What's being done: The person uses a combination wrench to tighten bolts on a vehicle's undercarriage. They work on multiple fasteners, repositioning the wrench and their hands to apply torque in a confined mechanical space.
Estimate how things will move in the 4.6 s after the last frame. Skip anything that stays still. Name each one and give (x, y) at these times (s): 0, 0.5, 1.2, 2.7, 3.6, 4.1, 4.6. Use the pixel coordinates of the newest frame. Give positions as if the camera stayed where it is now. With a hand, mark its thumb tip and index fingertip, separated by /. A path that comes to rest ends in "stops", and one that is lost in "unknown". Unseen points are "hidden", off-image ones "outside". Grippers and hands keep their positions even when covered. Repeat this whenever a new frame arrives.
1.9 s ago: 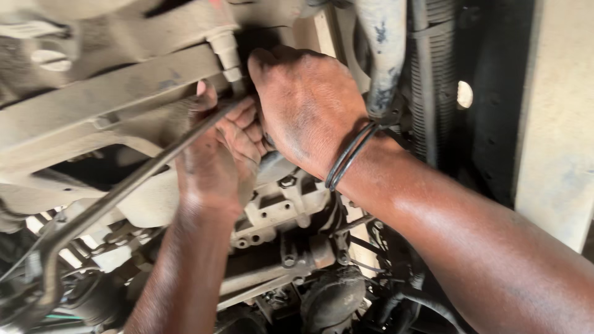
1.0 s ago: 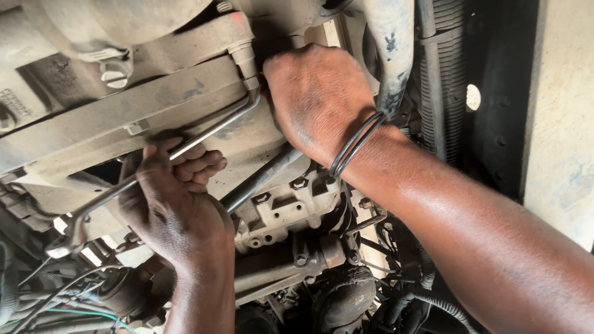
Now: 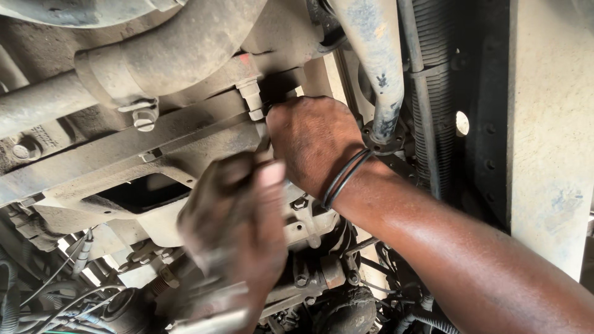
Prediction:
silver offset ring wrench: (237, 227) (166, 193) (203, 213) (242, 222) (253, 199) (178, 198) (183, 198)
left hand: (271, 178)/(267, 170) (205, 160)/(221, 155) (235, 173)/(238, 159) (269, 178)/(277, 174) (242, 170)/(245, 168) (188, 179)/(210, 168) (185, 181)/(207, 180)
right hand: (283, 135)/(295, 136) (287, 124)/(301, 126) (287, 130)/(292, 128) (301, 125)/(314, 130) (283, 146)/(302, 128) (291, 126)/(305, 128) (306, 135)/(313, 136)

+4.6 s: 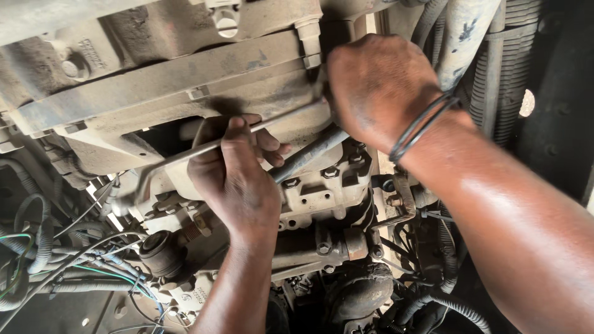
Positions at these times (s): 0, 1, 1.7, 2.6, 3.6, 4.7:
silver offset ring wrench: (223, 142) (215, 129) (303, 168) (216, 133) (218, 138) (203, 122)
left hand: (233, 118)/(254, 121) (197, 121)/(225, 114) (322, 119)/(323, 124) (209, 130)/(235, 120) (208, 123)/(238, 119) (165, 115)/(199, 127)
right hand: (358, 90)/(365, 93) (354, 69)/(351, 71) (350, 63)/(356, 67) (353, 67)/(354, 69) (352, 72)/(350, 72) (340, 82)/(354, 75)

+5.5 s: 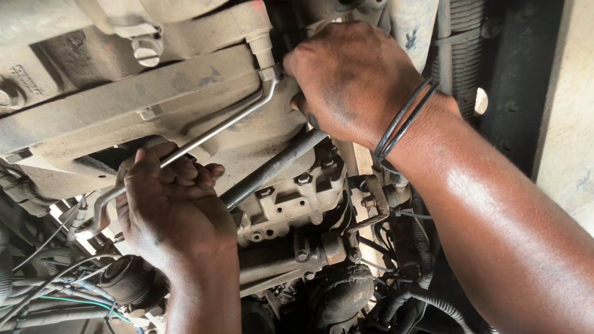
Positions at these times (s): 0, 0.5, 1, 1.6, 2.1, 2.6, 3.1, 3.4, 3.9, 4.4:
silver offset ring wrench: (176, 155) (170, 145) (158, 163) (176, 152) (168, 144) (175, 158) (172, 154) (173, 160) (270, 171) (180, 161)
left hand: (142, 161)/(162, 156) (123, 139)/(164, 139) (190, 137)/(194, 119) (142, 146)/(166, 152) (143, 147)/(159, 145) (141, 155)/(170, 154) (143, 155)/(170, 153) (150, 154)/(165, 148) (285, 111)/(273, 130) (150, 162)/(170, 150)
right hand: (306, 90)/(311, 78) (313, 86)/(312, 83) (308, 81)/(331, 88) (310, 72)/(312, 76) (312, 79)/(318, 86) (312, 78)/(317, 87) (312, 76)/(316, 83) (317, 90)/(335, 95) (317, 100)/(319, 78) (313, 80)/(317, 90)

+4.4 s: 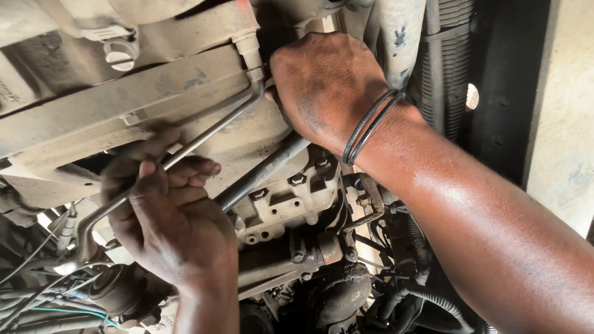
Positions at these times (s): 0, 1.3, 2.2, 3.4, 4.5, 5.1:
silver offset ring wrench: (167, 164) (165, 154) (151, 165) (159, 152) (167, 172) (160, 173)
left hand: (135, 167)/(156, 153) (122, 150)/(158, 144) (173, 140)/(199, 132) (116, 144)/(164, 145) (123, 166)/(158, 154) (156, 149)/(190, 144)
right hand: (302, 77)/(307, 88) (302, 80)/(309, 92) (295, 84)/(309, 93) (300, 82)/(309, 90) (307, 99)/(314, 106) (297, 85)/(310, 94)

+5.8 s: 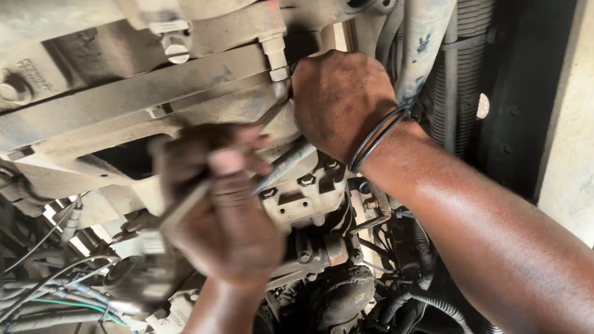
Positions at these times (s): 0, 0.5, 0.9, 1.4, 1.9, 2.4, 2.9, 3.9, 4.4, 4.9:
silver offset ring wrench: (202, 188) (183, 153) (182, 155) (191, 173) (186, 178) (184, 162) (188, 164) (184, 167) (206, 184) (181, 156)
left hand: (213, 159)/(228, 143) (150, 149)/(181, 134) (147, 151)/(187, 143) (158, 166)/(193, 152) (187, 161)/(217, 152) (151, 155)/(177, 140) (182, 159)/(214, 162) (164, 146)/(199, 142) (206, 169)/(227, 160) (145, 157)/(180, 143)
right hand: (305, 87)/(321, 93) (319, 87)/(323, 90) (320, 87)/(320, 87) (324, 95)/(331, 99) (314, 93)/(326, 98) (317, 92)/(323, 94) (316, 85)/(328, 94) (318, 85)/(325, 95) (311, 88)/(324, 95) (315, 83)/(318, 86)

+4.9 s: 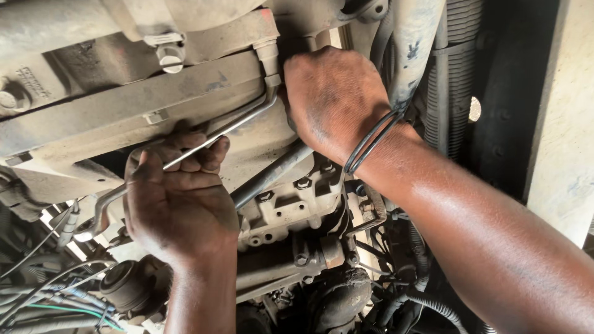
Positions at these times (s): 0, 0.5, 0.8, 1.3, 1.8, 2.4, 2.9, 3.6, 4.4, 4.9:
silver offset ring wrench: (175, 161) (170, 161) (170, 163) (162, 174) (191, 184) (198, 185) (174, 163) (175, 177) (177, 168) (176, 179)
left hand: (139, 163)/(173, 149) (123, 159)/(174, 153) (110, 161)/(163, 146) (133, 172)/(157, 153) (216, 169)/(224, 160) (198, 168)/(215, 169) (142, 160)/(154, 148) (146, 172)/(166, 155) (147, 158)/(174, 145) (143, 174)/(171, 160)
right hand: (309, 88)/(311, 91) (316, 86)/(315, 88) (312, 90)/(313, 92) (312, 93)/(320, 99) (308, 90)/(314, 91) (303, 94)/(313, 98) (308, 83)/(308, 87) (313, 102)/(319, 121) (311, 86)/(312, 89) (313, 97)/(316, 103)

